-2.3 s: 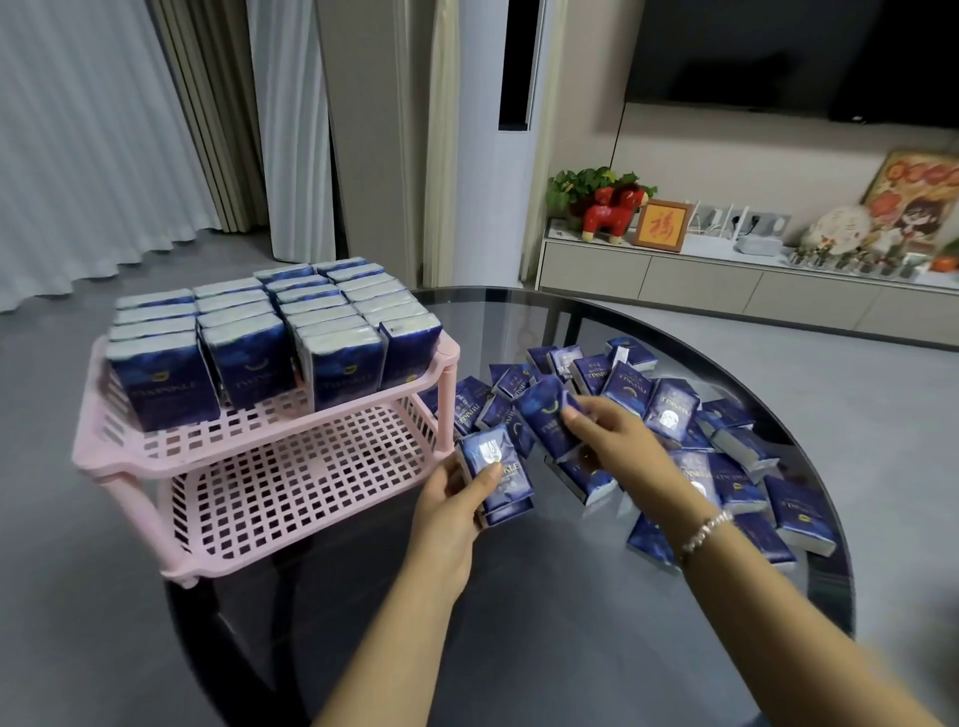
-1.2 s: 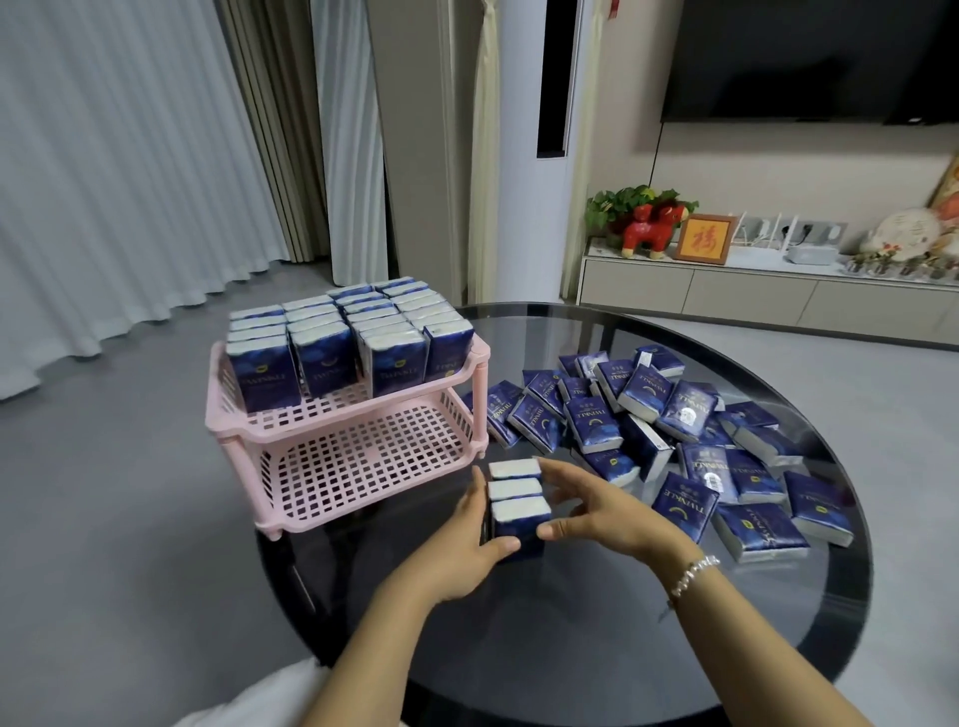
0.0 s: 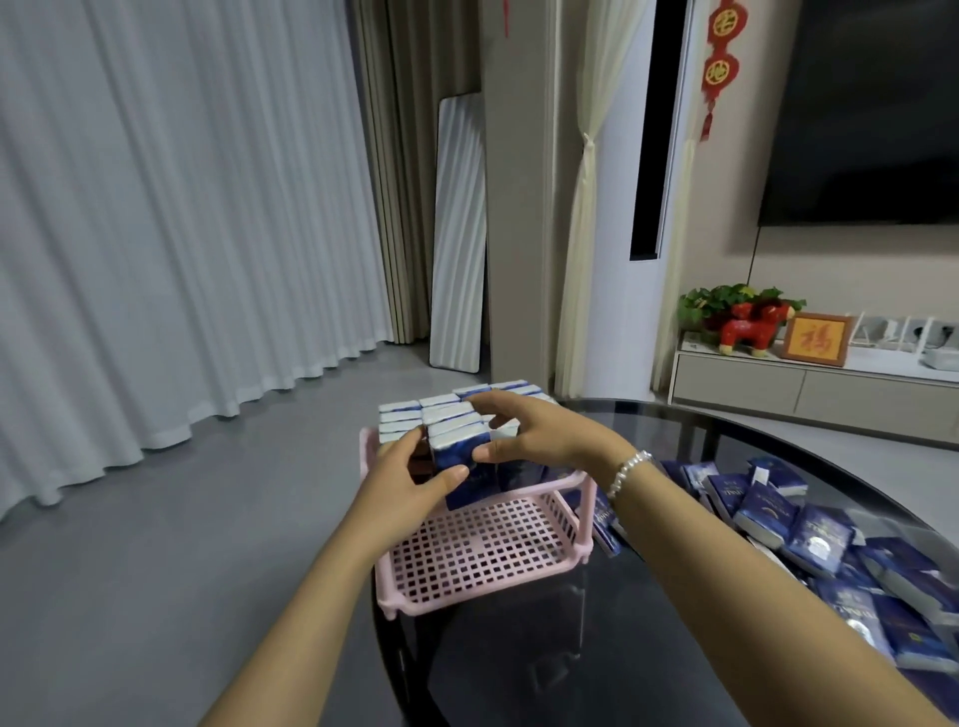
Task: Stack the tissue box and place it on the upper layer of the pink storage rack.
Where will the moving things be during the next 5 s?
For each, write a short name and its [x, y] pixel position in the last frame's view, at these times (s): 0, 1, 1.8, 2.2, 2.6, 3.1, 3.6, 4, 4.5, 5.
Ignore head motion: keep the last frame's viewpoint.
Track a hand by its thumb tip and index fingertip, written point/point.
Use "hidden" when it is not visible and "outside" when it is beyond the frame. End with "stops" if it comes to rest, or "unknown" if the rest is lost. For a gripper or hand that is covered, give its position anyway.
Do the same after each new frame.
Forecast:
stack of blue tissue packs: [840, 674] [840, 674] [840, 674] [840, 674] [820, 659] [737, 647] [730, 660] [739, 645] [697, 609] [694, 620]
blue tissue pack: [943, 709] [943, 709] [943, 709] [943, 709] [898, 688] [843, 706] [817, 692] [750, 643] [701, 609] [699, 621]
blue tissue pack: [851, 620] [851, 620] [851, 620] [851, 620] [851, 620] [851, 620] [851, 620] [851, 620] [810, 596] [789, 607]
left hand: [460, 471]/[449, 429] [471, 469]/[444, 416] [687, 570]/[677, 533] [825, 669]/[812, 635] [847, 683]/[797, 634] [735, 660]/[716, 592] [718, 627]/[703, 607] [748, 621]/[704, 589] [687, 594]/[681, 579] [684, 598]/[682, 587]
right hand: [471, 452]/[465, 397] [470, 448]/[458, 419] [717, 575]/[702, 540] [882, 692]/[875, 657] [871, 693]/[914, 657] [807, 710]/[849, 654] [831, 686]/[823, 682] [761, 641]/[760, 651] [763, 573]/[783, 578] [833, 606]/[817, 608]

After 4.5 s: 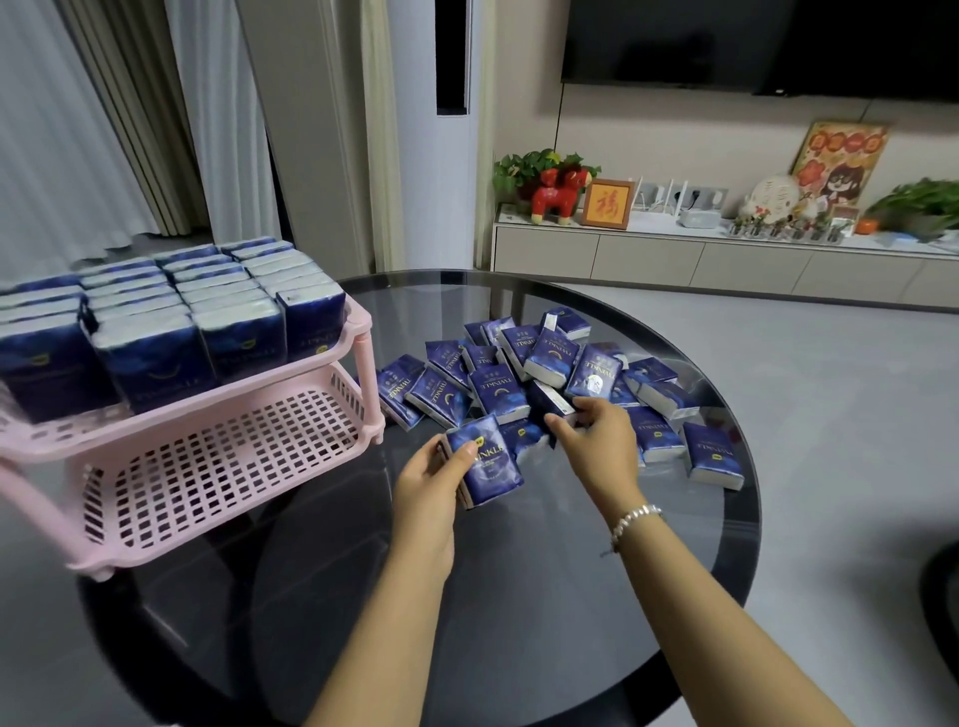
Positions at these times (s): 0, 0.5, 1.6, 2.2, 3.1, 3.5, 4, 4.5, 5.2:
stack of blue tissue packs: [484, 460] [478, 476] [328, 551] [311, 569] outside [5, 354] [41, 375] [50, 381] [66, 385]
blue tissue pack: [487, 459] [480, 479] hidden hidden hidden hidden hidden hidden hidden
blue tissue pack: [584, 421] [566, 436] [360, 528] [345, 563] hidden hidden hidden hidden hidden
left hand: [475, 448]/[471, 435] [471, 453]/[470, 442] [351, 541]/[342, 482] [343, 579]/[265, 501] outside [36, 385]/outside [49, 384]/[20, 293] [61, 402]/[28, 319] [216, 393]/[209, 350]
right hand: [546, 411]/[564, 410] [597, 426]/[586, 430] [366, 530]/[361, 472] [351, 584]/[324, 503] outside/[8, 263] [39, 364]/[45, 266] [43, 351]/[26, 295] [61, 358]/[46, 335] [263, 364]/[245, 336]

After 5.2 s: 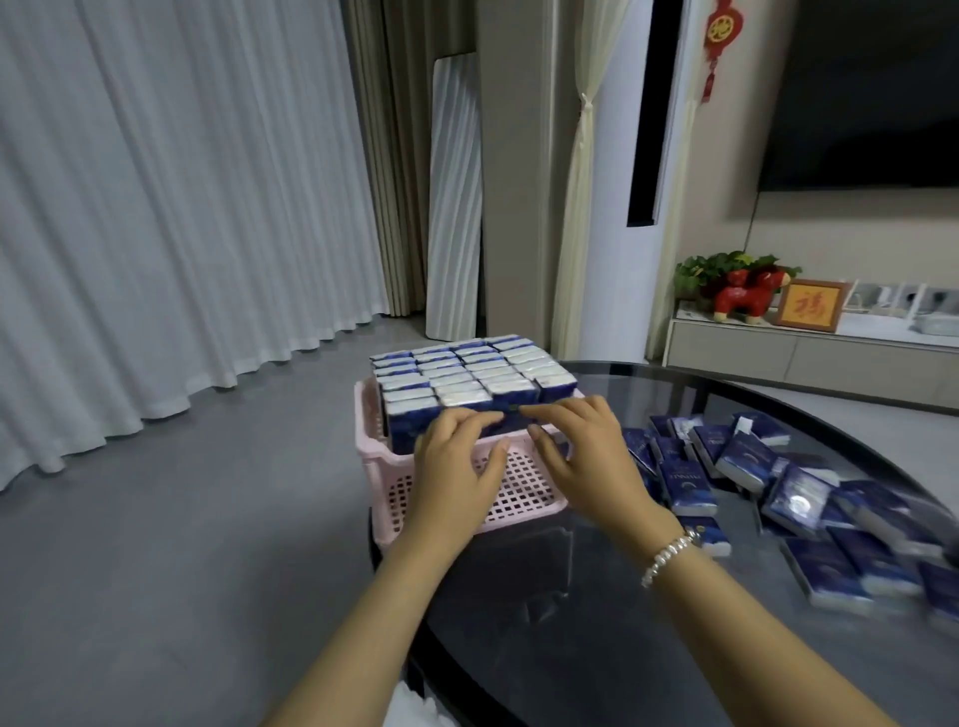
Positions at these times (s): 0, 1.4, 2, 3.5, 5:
stack of blue tissue packs: hidden [646, 494] [694, 549] [637, 567] [543, 604]
blue tissue pack: hidden hidden [663, 567] [611, 657] [543, 579]
blue tissue pack: hidden [692, 492] [742, 549] [732, 639] [732, 639]
left hand: [503, 439]/[499, 411] [654, 446]/[629, 438] [700, 488]/[675, 488] [611, 518]/[610, 515] [544, 612]/[529, 559]
right hand: [532, 426]/[521, 405] [690, 489]/[697, 467] [748, 543]/[745, 519] [650, 554]/[643, 514] [565, 608]/[555, 536]

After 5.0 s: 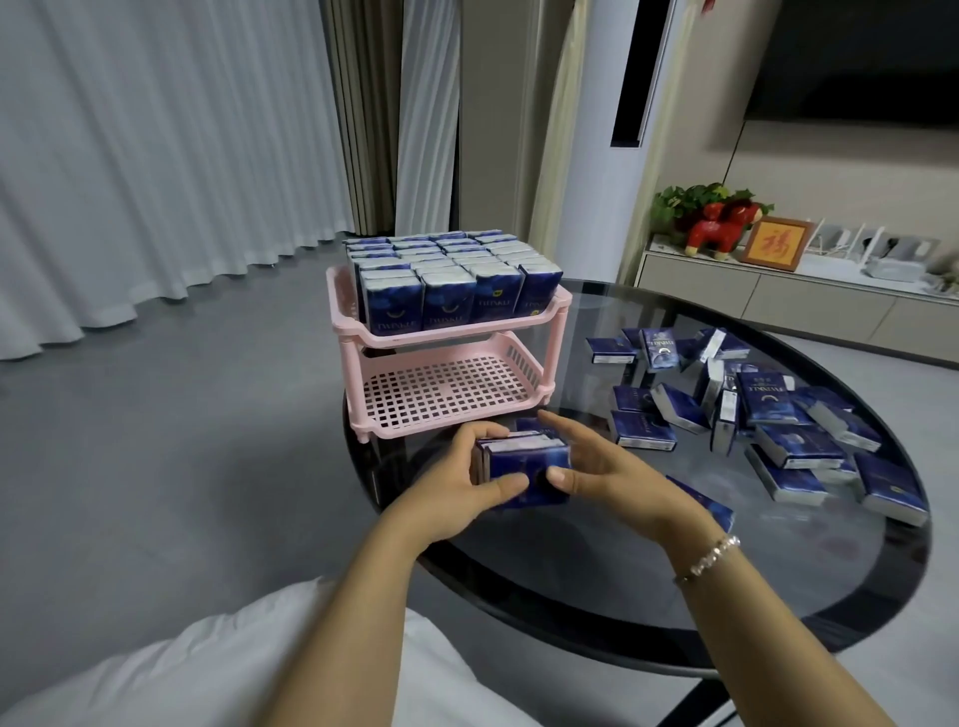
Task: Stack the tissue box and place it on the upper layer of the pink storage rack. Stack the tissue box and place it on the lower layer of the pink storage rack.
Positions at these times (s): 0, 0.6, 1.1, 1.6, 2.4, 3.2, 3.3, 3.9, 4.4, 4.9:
stack of blue tissue packs: [523, 468] [519, 486] [514, 444] [494, 373] [498, 355] stops
stack of blue tissue packs: [533, 426] [533, 426] [533, 426] [533, 426] [533, 426] [533, 426] [533, 426] [560, 447] [693, 463] [704, 493]
left hand: [522, 479]/[509, 435] [523, 512]/[500, 433] [521, 478]/[499, 402] [501, 389]/[470, 357] [502, 362]/[488, 343] [502, 365]/[481, 341] [505, 369]/[485, 347] [563, 443]/[553, 438] [660, 446]/[661, 459] [679, 475]/[680, 479]
right hand: [542, 474]/[534, 415] [539, 515]/[527, 438] [522, 452]/[512, 382] [542, 385]/[549, 361] [544, 380]/[544, 372] [547, 379]/[546, 367] [547, 381]/[547, 364] [566, 445]/[558, 423] [698, 461]/[713, 453] [720, 488]/[721, 488]

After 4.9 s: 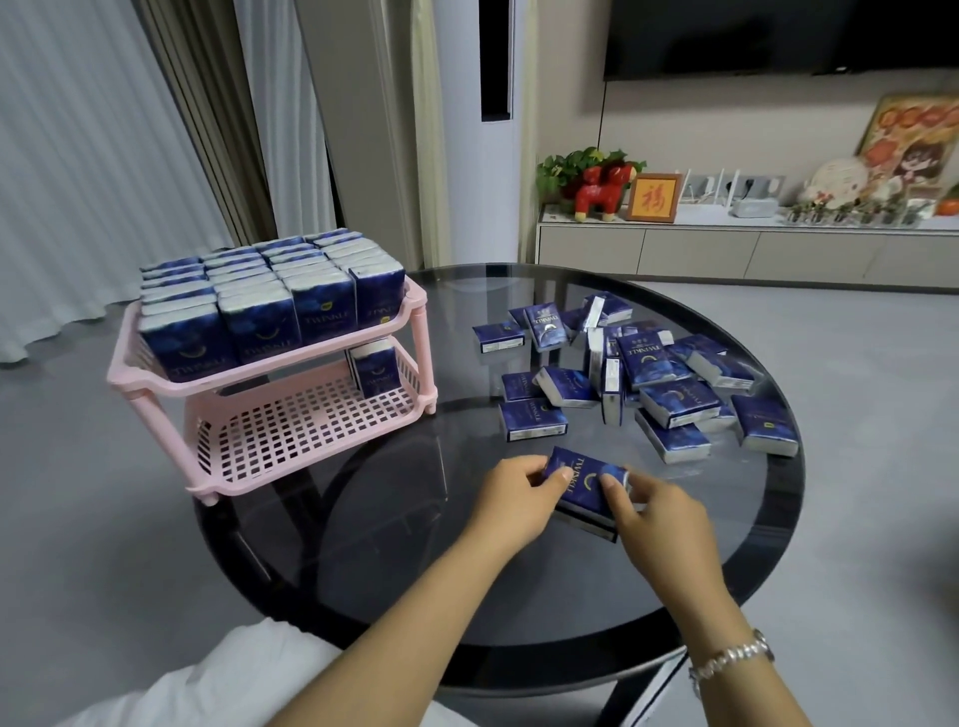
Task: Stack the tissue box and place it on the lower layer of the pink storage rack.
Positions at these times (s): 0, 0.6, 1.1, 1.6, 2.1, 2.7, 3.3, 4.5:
stack of blue tissue packs: [584, 484] [507, 426] [469, 413] [467, 418] [459, 417] [472, 441] [469, 452] [449, 430]
blue tissue pack: [587, 513] [510, 440] [472, 422] [470, 426] hidden hidden hidden hidden
blue tissue pack: [566, 387] [566, 387] [545, 391] [535, 395] [497, 389] [483, 453] [477, 466] hidden
blue tissue pack: [532, 418] [532, 418] [532, 418] [532, 418] [532, 418] [532, 418] [532, 418] [502, 434]
left hand: [566, 464]/[571, 466] [500, 419]/[499, 417] [457, 403]/[448, 406] [455, 411]/[448, 410] [470, 395]/[458, 395] [470, 465]/[459, 409] [482, 472]/[458, 406] [454, 418]/[440, 404]
right hand: [606, 470]/[611, 465] [532, 398]/[530, 380] [533, 387]/[535, 377] [539, 382]/[544, 374] [509, 379]/[497, 388] [492, 456]/[476, 385] [483, 473]/[468, 415] [518, 423]/[508, 391]

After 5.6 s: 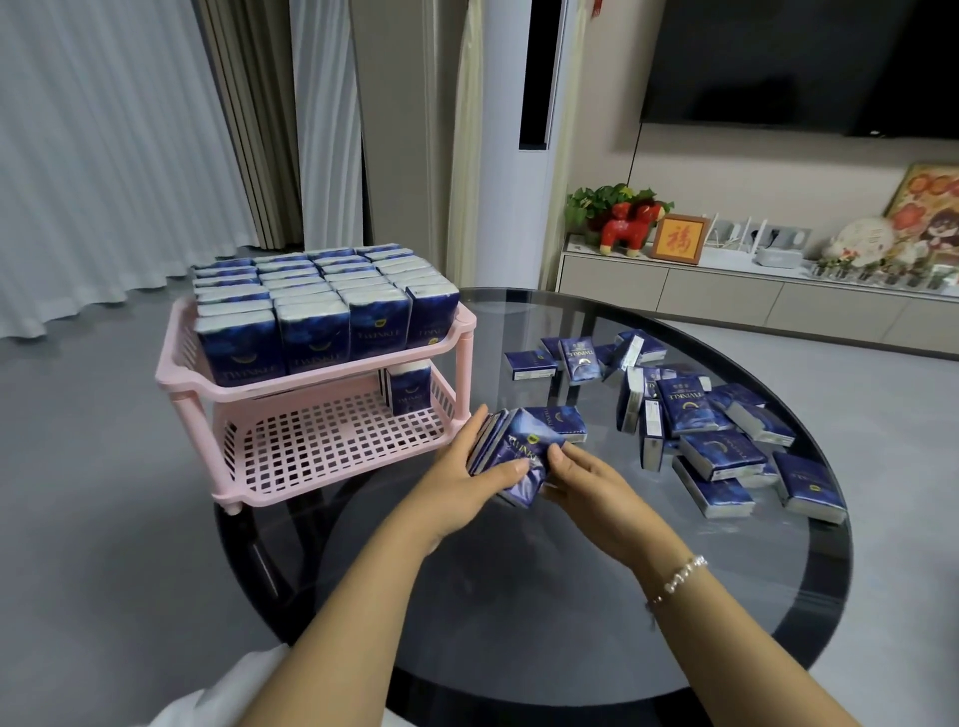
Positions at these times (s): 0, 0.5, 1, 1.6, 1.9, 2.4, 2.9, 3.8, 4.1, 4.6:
stack of blue tissue packs: [512, 454] [492, 482] [474, 466] [424, 429] [423, 421] [427, 405] [421, 406] [418, 407] [426, 409] [425, 409]
blue tissue pack: [524, 454] [502, 504] [490, 480] [431, 431] [431, 432] [434, 418] [427, 413] stops
left hand: [536, 471]/[492, 405] [509, 549]/[469, 428] [488, 509]/[455, 425] [428, 450]/[404, 394] [429, 441]/[409, 391] [437, 421]/[402, 378] [425, 414]/[413, 358] [422, 421]/[374, 365] [427, 425]/[391, 368] [427, 421]/[392, 364]
right hand: [537, 453]/[516, 441] [516, 523]/[499, 422] [498, 490]/[482, 410] [456, 407]/[450, 399] [461, 409]/[451, 398] [460, 408]/[452, 397] [460, 407]/[450, 396] [440, 409]/[432, 379] [444, 410]/[434, 395] [445, 402]/[437, 389]

